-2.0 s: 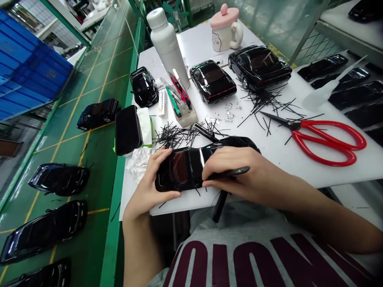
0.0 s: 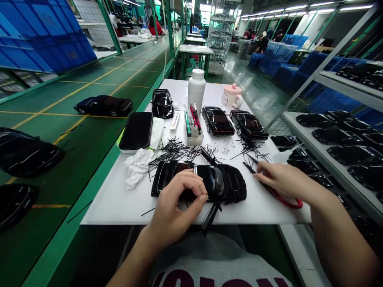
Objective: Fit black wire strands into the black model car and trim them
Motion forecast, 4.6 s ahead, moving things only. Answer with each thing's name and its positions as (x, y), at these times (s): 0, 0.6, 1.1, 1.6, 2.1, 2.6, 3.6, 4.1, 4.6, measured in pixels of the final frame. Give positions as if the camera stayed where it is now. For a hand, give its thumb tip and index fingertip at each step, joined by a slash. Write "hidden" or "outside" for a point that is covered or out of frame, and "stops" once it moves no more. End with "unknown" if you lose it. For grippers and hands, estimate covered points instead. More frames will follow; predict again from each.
black tweezers: (263, 182) (256, 177) stops
left hand: (202, 195)/(198, 201) (202, 198)/(192, 201) (201, 199)/(192, 203) (200, 198)/(191, 203) (200, 197)/(191, 203) (199, 197)/(190, 203) (199, 196)/(193, 201) (208, 190)/(203, 196) (215, 192)/(203, 200)
right hand: (254, 172)/(259, 176) (217, 152)/(219, 150) (222, 151)/(218, 150) (225, 154)/(216, 153) (221, 154)/(215, 152) (209, 158)/(211, 155) (220, 154)/(223, 152) (219, 153)/(222, 156) (222, 189)/(225, 193)

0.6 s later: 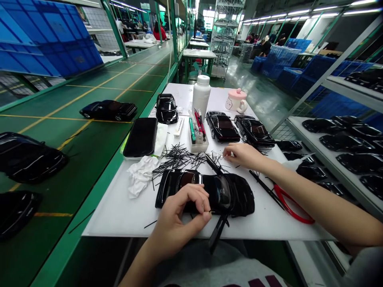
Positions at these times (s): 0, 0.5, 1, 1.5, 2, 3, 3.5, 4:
left hand: (210, 212)/(200, 217) (209, 213)/(200, 218) (208, 212)/(199, 219) (208, 212)/(199, 219) (208, 212)/(198, 219) (207, 210)/(201, 217) (218, 205)/(212, 213) (226, 208)/(213, 218)
right hand: (222, 159)/(225, 157) (228, 158)/(223, 157) (231, 162)/(221, 159) (227, 161)/(220, 159) (214, 165)/(216, 162) (226, 161)/(228, 159) (225, 161)/(228, 164) (234, 206)/(236, 210)

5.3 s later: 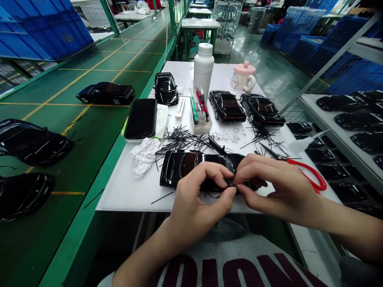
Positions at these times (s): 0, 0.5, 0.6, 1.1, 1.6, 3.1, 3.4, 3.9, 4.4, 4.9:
left hand: (231, 188)/(222, 193) (203, 186)/(208, 193) (201, 186)/(205, 191) (204, 184)/(205, 192) (202, 184)/(203, 188) (201, 190)/(205, 196) (212, 190)/(217, 194) (216, 186)/(213, 194) (219, 184)/(212, 198) (215, 181)/(209, 196)
right hand: (239, 184)/(239, 191) (253, 192)/(261, 201) (253, 194)/(262, 202) (234, 184)/(222, 183) (222, 188)/(215, 191) (227, 191)/(226, 198) (227, 191)/(228, 194) (227, 183)/(225, 187) (228, 183)/(224, 185) (234, 178)/(225, 179)

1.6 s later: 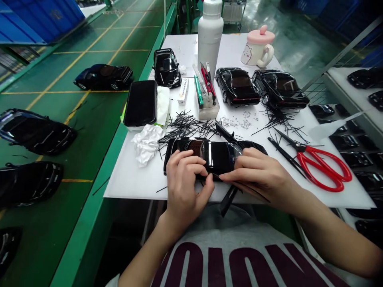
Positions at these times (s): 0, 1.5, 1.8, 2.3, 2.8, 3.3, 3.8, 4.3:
red-handled scissors: (315, 162) (315, 162) (315, 162) (315, 162) (315, 162) (315, 162) (310, 158) (305, 191)
left hand: (207, 174)/(208, 179) (206, 181)/(211, 187) (219, 180)/(225, 186) (224, 177)/(220, 186) (226, 174)/(219, 191) (222, 171)/(215, 188) (217, 168)/(209, 185) (211, 170)/(202, 186)
right hand: (230, 179)/(222, 181) (234, 181)/(233, 188) (236, 182)/(236, 184) (236, 173)/(233, 177) (237, 173)/(232, 175) (245, 168)/(233, 168) (310, 163)/(307, 149) (308, 195)/(303, 173)

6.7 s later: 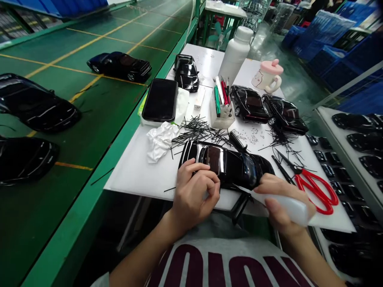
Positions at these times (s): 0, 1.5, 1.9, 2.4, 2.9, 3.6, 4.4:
black model car: (225, 166) (219, 167) (219, 167) (220, 167) (227, 164) (237, 164) (237, 164)
black tweezers: (284, 172) (284, 172) (284, 172) (284, 172) (284, 172) (281, 170) (304, 177)
translucent white glue bottle: (286, 207) (266, 203) (268, 203) (275, 204) (334, 147) (320, 156) (320, 156)
left hand: (212, 181)/(212, 197) (213, 182)/(209, 199) (213, 181)/(209, 199) (213, 180)/(209, 199) (208, 177)/(208, 196) (224, 178)/(224, 194) (229, 180)/(222, 194)
right hand: (260, 200)/(253, 198) (250, 195)/(243, 195) (249, 195)/(244, 195) (257, 196)/(249, 194) (323, 150)/(320, 140) (289, 178)/(286, 177) (266, 179)/(265, 180)

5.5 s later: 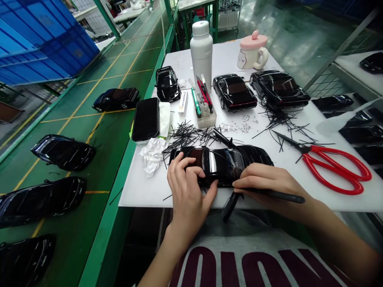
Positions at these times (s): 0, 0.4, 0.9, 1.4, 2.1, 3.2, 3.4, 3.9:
black model car: (220, 166) (219, 167) (214, 168) (213, 169) (212, 168) (203, 169) stops
black tweezers: (269, 193) (274, 190) (271, 190) (269, 190) (269, 194) (255, 190) (254, 191) (259, 198)

